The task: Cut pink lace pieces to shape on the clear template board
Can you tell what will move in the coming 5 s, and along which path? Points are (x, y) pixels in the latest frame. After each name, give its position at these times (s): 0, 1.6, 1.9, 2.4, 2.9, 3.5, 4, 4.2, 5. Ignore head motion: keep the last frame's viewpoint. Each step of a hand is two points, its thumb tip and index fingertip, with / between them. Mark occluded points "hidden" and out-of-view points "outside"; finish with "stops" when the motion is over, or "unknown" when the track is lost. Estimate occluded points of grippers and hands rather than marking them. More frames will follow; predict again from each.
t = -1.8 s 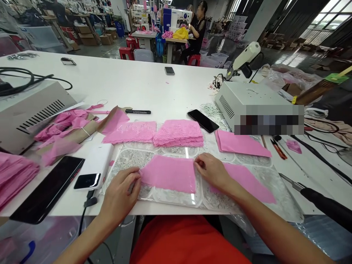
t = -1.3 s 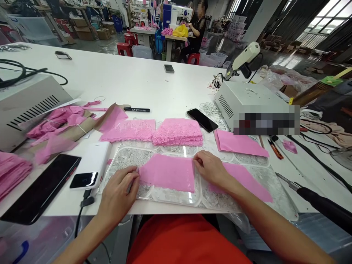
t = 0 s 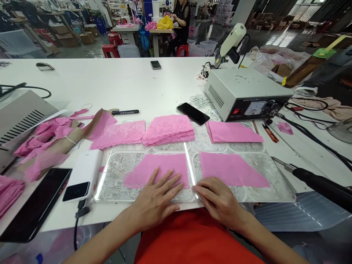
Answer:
black handheld ultrasonic tool: (323, 186) (323, 186) (323, 186) (344, 201) outside outside outside outside (343, 208)
left hand: (176, 203)/(184, 185) (186, 188)/(198, 177) (208, 176)/(223, 170) (213, 177)/(228, 167) (235, 176)/(250, 173) (235, 176)/(248, 173) (235, 176)/(249, 173) (234, 177)/(248, 174) (216, 168)/(222, 161)
right hand: (203, 192)/(194, 189) (270, 196)/(267, 192) unknown

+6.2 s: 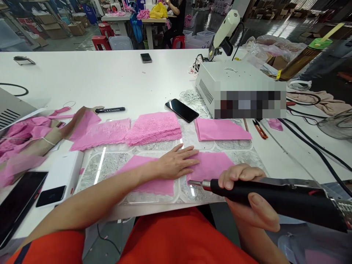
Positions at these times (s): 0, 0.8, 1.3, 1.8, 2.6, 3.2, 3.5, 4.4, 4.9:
black handheld ultrasonic tool: (278, 199) (275, 207) (251, 208) (245, 208) (239, 213) (156, 192) (122, 196) (107, 196) (101, 197)
left hand: (193, 171)/(199, 163) (187, 172)/(194, 163) (158, 206)/(169, 191) (159, 210)/(170, 192) (160, 213)/(170, 191) (90, 193)/(113, 182) (96, 194)/(114, 189) (88, 201)/(106, 196) (88, 208)/(105, 199)
right hand: (251, 194)/(244, 180) (255, 206)/(245, 189) (233, 209)/(224, 191) (226, 210)/(218, 192) (218, 210)/(213, 198) (146, 188)/(148, 173) (111, 192)/(109, 181) (98, 195)/(97, 181) (93, 195)/(92, 182)

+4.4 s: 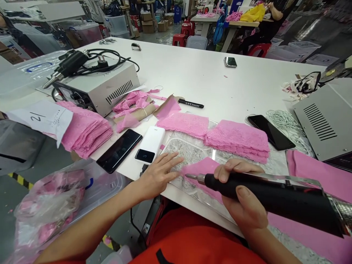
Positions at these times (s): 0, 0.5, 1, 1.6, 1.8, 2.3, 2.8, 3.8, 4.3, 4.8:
black handheld ultrasonic tool: (269, 197) (262, 194) (251, 189) (250, 188) (251, 190) (249, 187) (246, 187) outside outside outside
left hand: (169, 171)/(180, 175) (166, 176)/(180, 177) (168, 179)/(180, 177) (167, 179)/(179, 176) (168, 179)/(179, 175) (168, 179)/(178, 176) (168, 179)/(178, 176) (234, 195)/(243, 188) (237, 199)/(248, 189) (238, 199)/(248, 190)
right hand: (239, 185)/(238, 171) (234, 182)/(233, 169) (224, 178)/(224, 167) (223, 177)/(223, 167) (225, 179)/(224, 168) (225, 178)/(224, 167) (219, 177)/(220, 171) outside outside outside

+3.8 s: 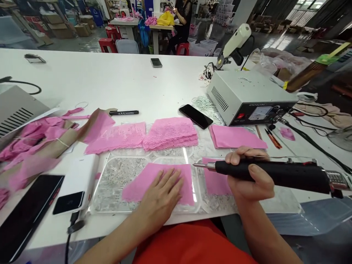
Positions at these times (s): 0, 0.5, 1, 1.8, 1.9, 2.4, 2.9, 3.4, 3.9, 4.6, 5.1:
black handheld ultrasonic tool: (272, 174) (271, 172) (263, 170) (229, 159) (206, 157) (183, 157) (181, 157) (177, 162) (169, 169) (158, 176) (159, 177)
left hand: (178, 193)/(184, 181) (183, 194)/(189, 179) (183, 194)/(189, 180) (175, 208)/(176, 190) (161, 207)/(164, 191) (132, 210)/(133, 194) (130, 210)/(131, 195) (129, 211)/(131, 196) (128, 212)/(129, 197) (127, 213)/(127, 199) (126, 214)/(125, 202)
right hand: (250, 166)/(248, 156) (247, 166)/(247, 156) (242, 165)/(241, 156) (206, 155)/(206, 147) (187, 153)/(188, 146) (167, 154)/(167, 149) (166, 155)/(167, 152) (161, 159)/(161, 155) (155, 166)/(153, 161) (144, 175)/(143, 168) (145, 175)/(143, 169)

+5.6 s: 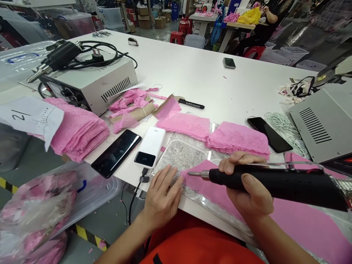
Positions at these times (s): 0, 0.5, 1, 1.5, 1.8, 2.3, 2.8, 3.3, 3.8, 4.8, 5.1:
black handheld ultrasonic tool: (273, 183) (264, 183) (260, 182) (309, 180) outside (337, 187) (325, 182) (332, 184) outside outside outside
left hand: (178, 187)/(184, 179) (179, 186)/(185, 177) (178, 187)/(185, 178) (178, 186)/(186, 178) (193, 187)/(200, 177) (189, 186)/(197, 177) (189, 186)/(196, 178) (190, 186)/(197, 177) (191, 186)/(198, 178) (195, 193)/(206, 188) (205, 203)/(217, 198)
right hand: (245, 174)/(243, 165) (234, 173)/(233, 165) (232, 174)/(232, 166) (270, 168)/(268, 162) (311, 176)/(314, 169) (297, 172)/(300, 165) (288, 169)/(291, 162) (295, 171)/(296, 164) (330, 183)/(331, 176) outside outside

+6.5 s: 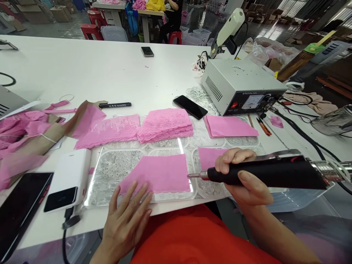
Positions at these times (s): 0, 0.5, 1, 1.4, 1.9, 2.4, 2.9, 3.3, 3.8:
black handheld ultrasonic tool: (267, 174) (304, 153) (276, 137) (272, 136) (271, 134) (276, 140) (282, 139) (288, 148) (307, 146)
left hand: (148, 207)/(154, 195) (169, 195)/(180, 188) (204, 179)/(210, 171) (205, 181)/(210, 173) (205, 182)/(210, 173) (208, 184)/(211, 175) (207, 184)/(212, 176) (207, 186)/(213, 181) (208, 184)/(214, 178)
right hand: (242, 173)/(237, 163) (275, 149)/(271, 143) (253, 134)/(253, 128) (248, 135)/(249, 128) (251, 133)/(250, 129) (255, 140)/(251, 135) (260, 140)/(255, 136) (266, 150)/(259, 144) (279, 144)/(275, 138)

